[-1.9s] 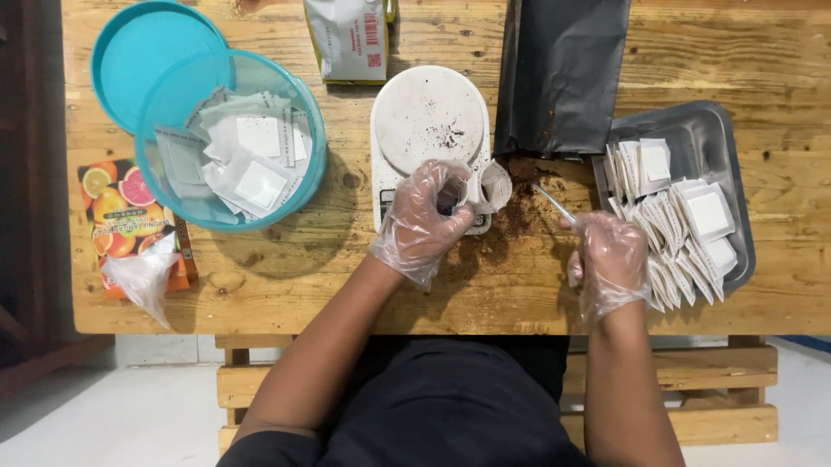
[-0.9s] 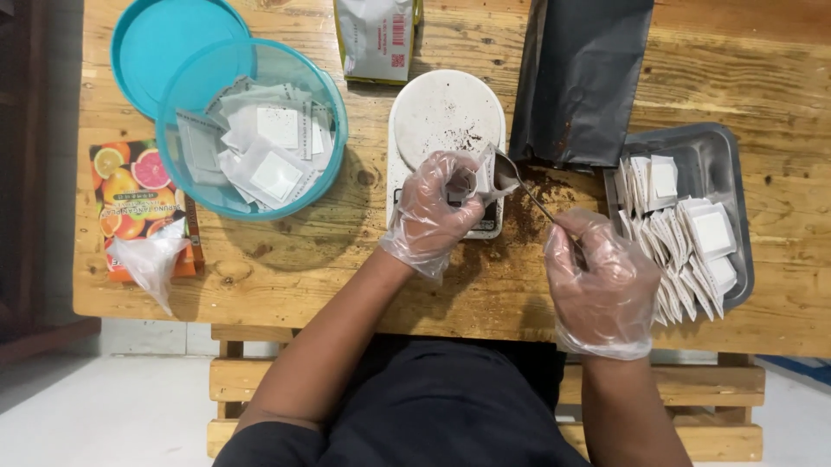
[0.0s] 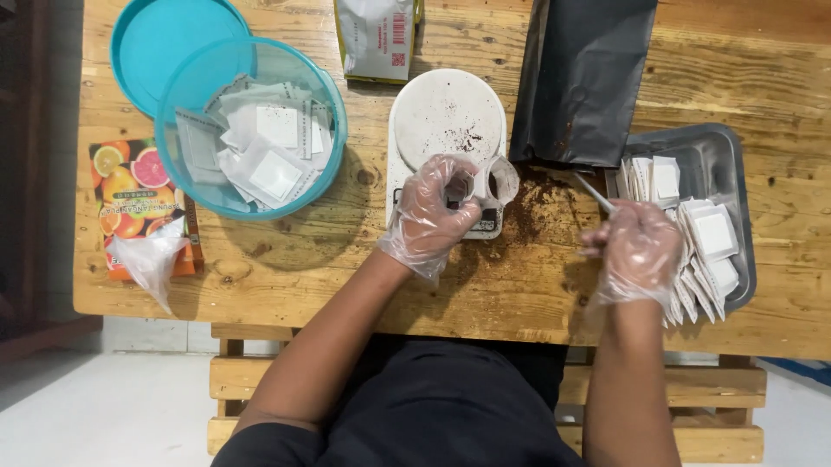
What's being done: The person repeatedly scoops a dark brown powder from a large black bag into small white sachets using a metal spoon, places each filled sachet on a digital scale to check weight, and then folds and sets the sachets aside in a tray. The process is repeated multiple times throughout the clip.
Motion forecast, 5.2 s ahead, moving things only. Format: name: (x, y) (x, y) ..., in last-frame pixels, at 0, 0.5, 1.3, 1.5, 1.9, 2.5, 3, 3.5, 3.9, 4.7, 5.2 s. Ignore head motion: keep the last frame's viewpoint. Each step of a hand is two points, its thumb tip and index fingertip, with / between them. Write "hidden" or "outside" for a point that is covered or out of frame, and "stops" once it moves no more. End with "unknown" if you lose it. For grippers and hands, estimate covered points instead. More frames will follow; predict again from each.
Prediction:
metal spoon: (590, 189) (589, 191) (526, 210) (517, 214) (528, 206) (583, 210) (553, 179) (520, 175) stops
white filter sachet: (497, 182) (494, 177) (499, 183) (496, 182) (492, 175) (490, 173) (499, 176) (504, 201) (493, 201) (452, 143) (441, 128)
left hand: (473, 195)/(476, 171) (465, 188)/(472, 163) (469, 197)/(479, 169) (467, 196)/(477, 170) (464, 186)/(473, 159) (462, 183)/(464, 159) (466, 189)/(476, 163) (475, 198)/(499, 165) (486, 208)/(508, 175) (440, 142)/(438, 141) (403, 137)/(398, 113)
right hand: (616, 204)/(612, 203) (606, 222)/(599, 215) (561, 245)/(550, 235) (550, 242)/(538, 233) (571, 235)/(561, 226) (636, 256)/(621, 241) (547, 209)/(551, 184) (506, 218)/(517, 180) (499, 207)/(511, 185) (465, 146)/(468, 142) (487, 142)/(489, 127)

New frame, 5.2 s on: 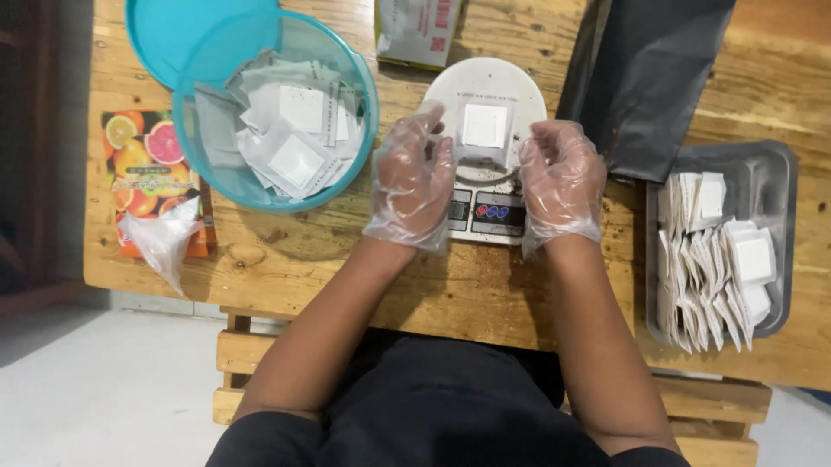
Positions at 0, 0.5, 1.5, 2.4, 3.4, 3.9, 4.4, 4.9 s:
white filter sachet: (484, 128) (484, 128) (495, 122) (521, 151) (751, 243) outside (741, 206) (744, 210)
left hand: (442, 136)/(440, 109) (435, 154)/(431, 132) (466, 133)/(459, 95) (490, 143)/(497, 140) (718, 226)/(736, 219) (798, 180)/(819, 186) (714, 191)/(711, 190) (725, 205)/(718, 204)
right hand: (531, 147)/(534, 131) (537, 167)/(542, 151) (502, 160)/(520, 116) (530, 160)/(541, 144) (738, 248)/(749, 244) (816, 217)/(826, 224) (755, 242)/(751, 216) (725, 238)/(745, 212)

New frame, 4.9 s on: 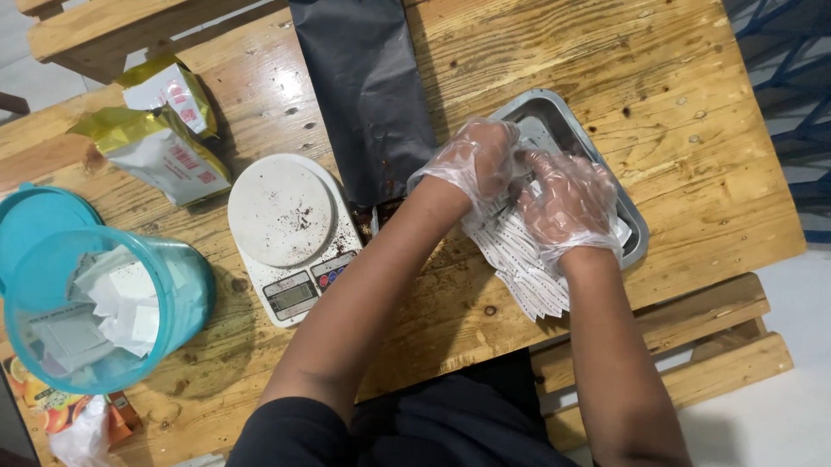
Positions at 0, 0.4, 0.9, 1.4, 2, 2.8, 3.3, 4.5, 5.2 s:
white filter sachet: (522, 165) (523, 165) (525, 155) (512, 163) (496, 172) stops
left hand: (509, 168)/(508, 167) (500, 178)/(501, 170) (493, 173)/(492, 164) (516, 176)/(507, 162) (445, 230)/(436, 222) (293, 254)/(290, 245) (171, 273)/(177, 281) (85, 343)/(93, 341) (87, 343)/(97, 338)
right hand: (527, 195)/(532, 162) (534, 190)/(532, 171) (544, 181)/(540, 163) (536, 189)/(532, 160) (444, 241)/(439, 216) (298, 258)/(287, 236) (186, 280)/(164, 265) (94, 342)/(115, 321) (93, 328)/(98, 301)

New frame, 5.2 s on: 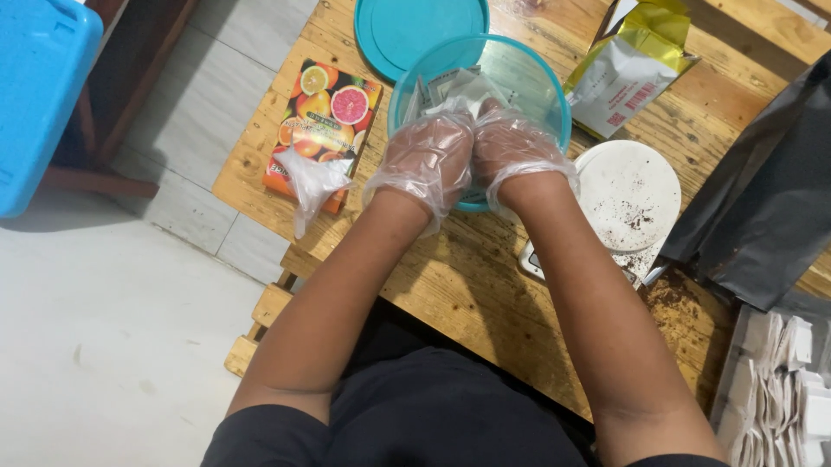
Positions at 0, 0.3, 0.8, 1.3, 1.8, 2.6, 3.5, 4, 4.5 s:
white filter sachet: hidden hidden hidden (475, 114) (471, 104) (478, 96) (465, 103) (478, 103) (470, 108)
left hand: (466, 148)/(459, 147) (468, 143)/(461, 137) (464, 136)/(462, 121) (455, 131)/(449, 84) (445, 113)/(445, 65) (453, 117)/(456, 90) (459, 100)/(455, 92) (466, 124)/(481, 83) (482, 142)/(467, 69)
right hand: (471, 139)/(480, 121) (477, 141)/(474, 124) (473, 127)/(473, 118) (502, 114)/(493, 103) (496, 101)/(488, 87) (493, 105)/(494, 79) (465, 133)/(479, 100) (479, 116)/(492, 88) (485, 124)/(484, 92)

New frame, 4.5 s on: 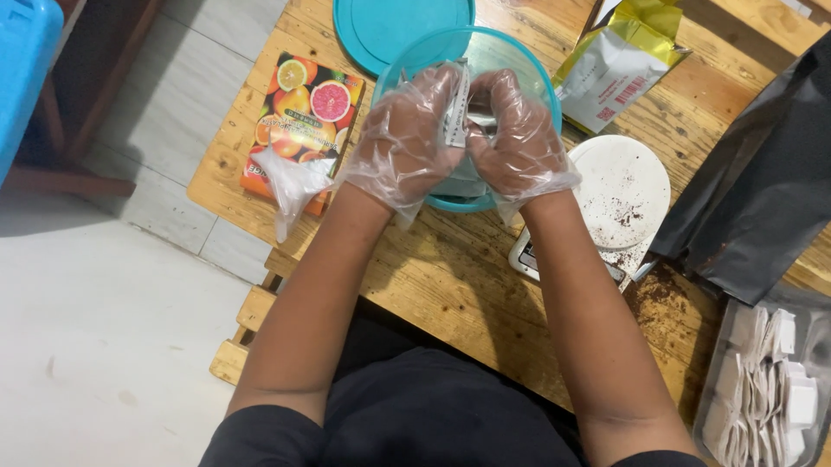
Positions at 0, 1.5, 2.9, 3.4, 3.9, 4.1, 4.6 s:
white filter sachet: (457, 108) (475, 102) stops
left hand: (469, 142)/(453, 66) (443, 123)/(436, 70) (436, 121)/(435, 67) (442, 113)/(445, 72) (437, 121)/(450, 96) (428, 130)/(447, 99) (430, 124)/(450, 101)
right hand: (473, 125)/(471, 92) (488, 100)/(488, 87) (489, 103)/(488, 91) (492, 114)/(485, 84) stops

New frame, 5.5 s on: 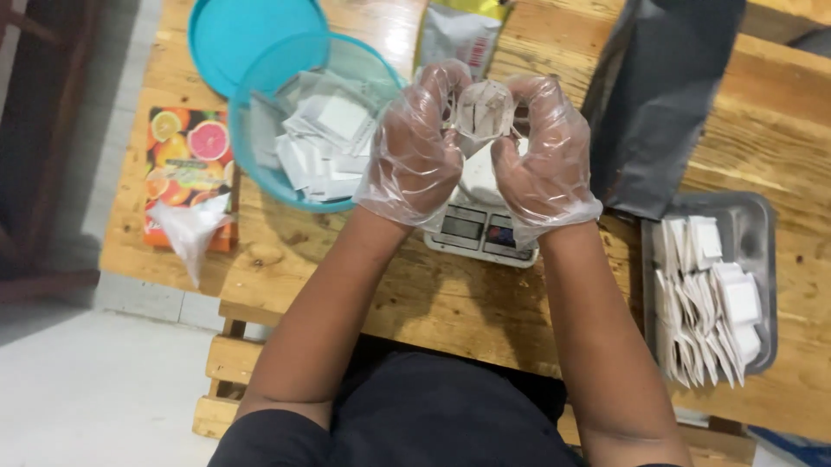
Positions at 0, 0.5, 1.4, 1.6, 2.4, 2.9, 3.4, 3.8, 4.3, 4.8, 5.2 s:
metal spoon: (559, 215) (559, 215) (559, 215) (559, 215) (571, 207) (580, 221) (589, 235) (566, 227) (576, 220) hidden hidden
white filter sachet: (483, 112) (549, 156) (535, 261) (529, 258) (528, 268) (571, 244) (570, 232) (548, 225) (557, 225) (561, 220) (563, 217)
left hand: (477, 114)/(470, 92) (508, 160)/(534, 144) (504, 261)/(517, 248) (499, 265)/(514, 254) (499, 268)/(515, 257) (535, 242)/(555, 231) (533, 233)/(554, 221) (518, 227)/(535, 214) (524, 226)/(544, 209) (526, 222)/(548, 205) (530, 218)/(550, 201)
right hand: (509, 138)/(502, 96) (559, 165)/(560, 141) (549, 278)/(550, 248) (564, 272)/(565, 246) (568, 227)/(576, 233) (609, 235)/(612, 234) (585, 259)/(586, 258) (567, 255)/(567, 252) (586, 242)/(581, 236) (603, 225)/(606, 221) (584, 213)/(586, 207)

